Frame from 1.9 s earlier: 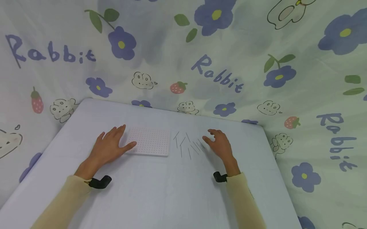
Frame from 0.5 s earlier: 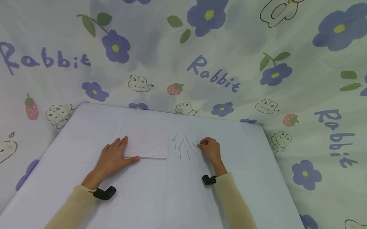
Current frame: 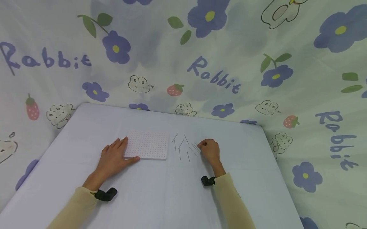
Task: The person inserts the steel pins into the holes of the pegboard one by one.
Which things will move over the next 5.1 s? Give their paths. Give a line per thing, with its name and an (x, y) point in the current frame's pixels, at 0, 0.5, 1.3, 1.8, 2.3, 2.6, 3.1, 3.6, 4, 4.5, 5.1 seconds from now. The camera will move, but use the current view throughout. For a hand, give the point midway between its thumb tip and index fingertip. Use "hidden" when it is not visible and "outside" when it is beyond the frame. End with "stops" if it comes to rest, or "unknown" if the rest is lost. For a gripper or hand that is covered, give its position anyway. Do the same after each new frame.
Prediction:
thin steel pin: (197, 145) (197, 145) (170, 134) (153, 131) (150, 132) (147, 135) (145, 137) stops
right hand: (194, 147) (193, 147) (165, 135) (147, 134) (143, 134) (139, 135) (139, 136) (139, 136) (138, 139) stops

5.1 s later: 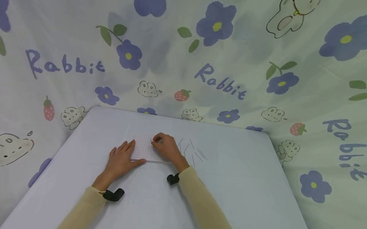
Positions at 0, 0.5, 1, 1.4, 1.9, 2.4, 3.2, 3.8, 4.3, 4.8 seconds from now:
right hand: (146, 142) (176, 138) (198, 149) (198, 152) stops

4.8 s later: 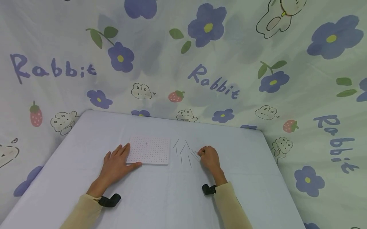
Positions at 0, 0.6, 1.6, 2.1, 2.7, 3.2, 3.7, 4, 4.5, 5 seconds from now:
thin steel pin: (197, 153) (190, 147) (153, 140) (150, 141) stops
right hand: (194, 154) (185, 148) (147, 141) (143, 140) stops

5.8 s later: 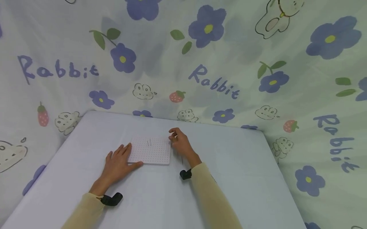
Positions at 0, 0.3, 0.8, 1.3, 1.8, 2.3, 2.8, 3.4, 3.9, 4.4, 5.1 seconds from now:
thin steel pin: (194, 153) (194, 153) (194, 153) (194, 153) (195, 154) (194, 153) (193, 154) (194, 153) (193, 153) (193, 153) (186, 150)
right hand: (163, 135) (180, 134) (190, 143) (190, 152) (189, 154) (190, 154) (189, 153) (190, 155) (190, 156) (191, 155) (182, 153)

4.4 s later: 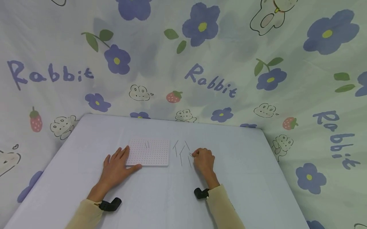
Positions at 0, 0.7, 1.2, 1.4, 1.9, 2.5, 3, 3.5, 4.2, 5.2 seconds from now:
thin steel pin: (192, 154) (184, 151) (167, 144) (162, 143) (156, 141) (151, 141) (152, 144) stops
right hand: (189, 156) (180, 154) (162, 147) (157, 145) (150, 143) (144, 141) (145, 143) (145, 143) (146, 145) (166, 144)

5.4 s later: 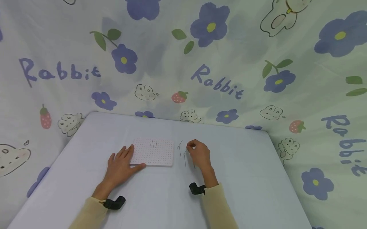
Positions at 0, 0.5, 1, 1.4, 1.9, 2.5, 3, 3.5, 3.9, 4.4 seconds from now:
thin steel pin: (197, 160) (197, 160) (196, 158) (195, 158) (195, 158) (195, 157) (195, 157) (195, 157) (194, 156) (180, 147)
right hand: (181, 147) (190, 157) (190, 159) (190, 158) (191, 159) (191, 158) (191, 159) (191, 158) (189, 158) (174, 150)

